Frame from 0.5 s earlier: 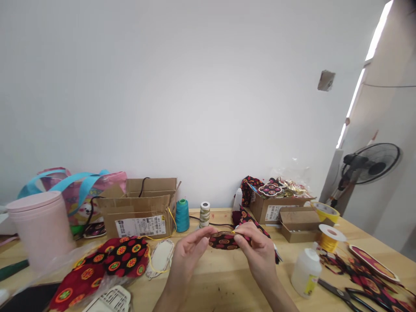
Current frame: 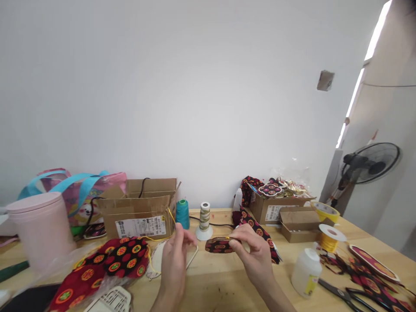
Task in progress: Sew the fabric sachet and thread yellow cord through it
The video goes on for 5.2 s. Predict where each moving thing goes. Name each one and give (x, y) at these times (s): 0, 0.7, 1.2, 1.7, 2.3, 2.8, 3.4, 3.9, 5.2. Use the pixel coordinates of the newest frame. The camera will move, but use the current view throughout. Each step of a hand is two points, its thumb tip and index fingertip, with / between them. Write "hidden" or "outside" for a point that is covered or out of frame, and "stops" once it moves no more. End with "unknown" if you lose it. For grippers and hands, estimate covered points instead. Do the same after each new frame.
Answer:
left hand: (187, 226)/(196, 235) (211, 240)/(212, 225) (207, 238)/(207, 232) (220, 245)/(221, 247) (219, 246)/(222, 247) (219, 247)/(222, 246) (212, 242)/(212, 238) (218, 248)/(221, 246) (221, 250)/(221, 248)
right hand: (231, 240)/(228, 242) (224, 247)/(223, 249) (228, 243)/(225, 244) (226, 246)/(223, 248) (225, 247)/(221, 244) (225, 246)/(222, 245) (239, 232)/(235, 224) (225, 245)/(222, 244) (223, 247)/(221, 248)

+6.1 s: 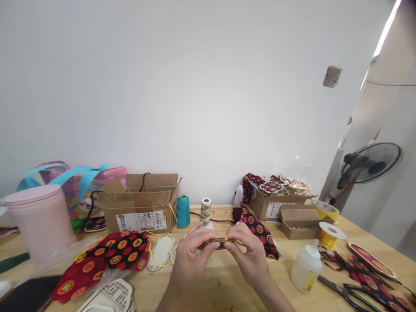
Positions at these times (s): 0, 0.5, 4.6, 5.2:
left hand: (218, 241)/(221, 242) (220, 240)/(222, 244) (213, 228)/(214, 222) (216, 230)/(214, 220)
right hand: (226, 242)/(224, 242) (227, 240)/(224, 243) (233, 232)/(228, 231) (238, 223)/(232, 222)

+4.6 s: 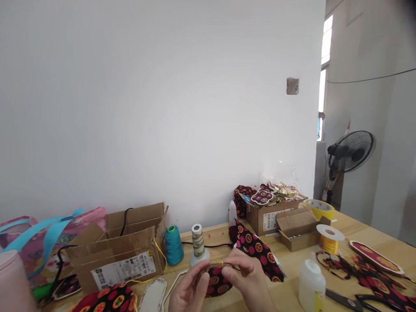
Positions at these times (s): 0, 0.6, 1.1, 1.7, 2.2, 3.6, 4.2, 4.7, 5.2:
patterned fabric sachet with cream lattice frame: (218, 279) (221, 275) (216, 262) (207, 273) (211, 268) (214, 278) (214, 280) (218, 290) (220, 309)
left hand: (202, 267)/(205, 256) (207, 268)/(206, 253) (191, 261)/(203, 253) (202, 264)/(204, 252) (206, 268)/(207, 253) (212, 275)/(216, 273) (213, 278)/(218, 275) (209, 270)/(209, 261) (186, 260)/(193, 254)
right hand: (224, 268)/(220, 266) (230, 253)/(225, 251) (222, 267)/(221, 265) (224, 259)/(219, 250) (228, 260)/(225, 256) (220, 275)/(216, 274) (219, 277)/(217, 279) (222, 267)/(218, 264) (223, 269)/(220, 269)

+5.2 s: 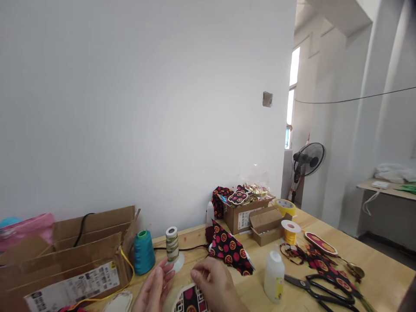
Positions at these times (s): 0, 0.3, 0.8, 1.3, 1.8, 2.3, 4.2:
left hand: (157, 267)/(165, 261) (161, 274)/(166, 267) (181, 275)/(183, 274) (188, 276)/(195, 279) (186, 283)/(187, 306) (185, 278)/(187, 296) outside
right hand: (196, 272)/(193, 273) (203, 255)/(199, 261) (212, 243)/(204, 268) (193, 266)/(200, 300) (187, 288)/outside (196, 262)/(184, 291) (187, 287)/(186, 298)

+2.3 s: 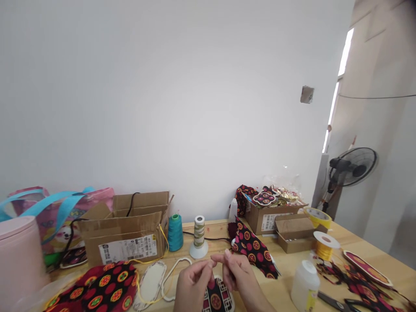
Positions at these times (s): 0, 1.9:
left hand: (215, 261)/(216, 277) outside/(132, 279)
right hand: (226, 250)/(213, 272) (215, 270)/(214, 279)

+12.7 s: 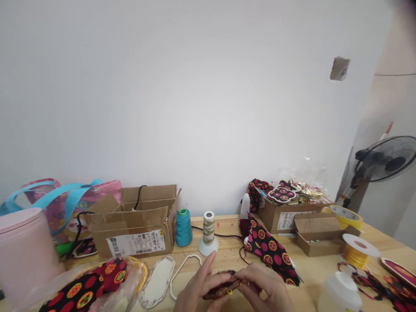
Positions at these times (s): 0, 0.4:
patterned fabric sachet with cream lattice frame: (222, 285) (230, 278)
left hand: (226, 295)/(214, 252) (221, 293)/(227, 277)
right hand: (237, 281)/(234, 281) (243, 274)/(239, 276)

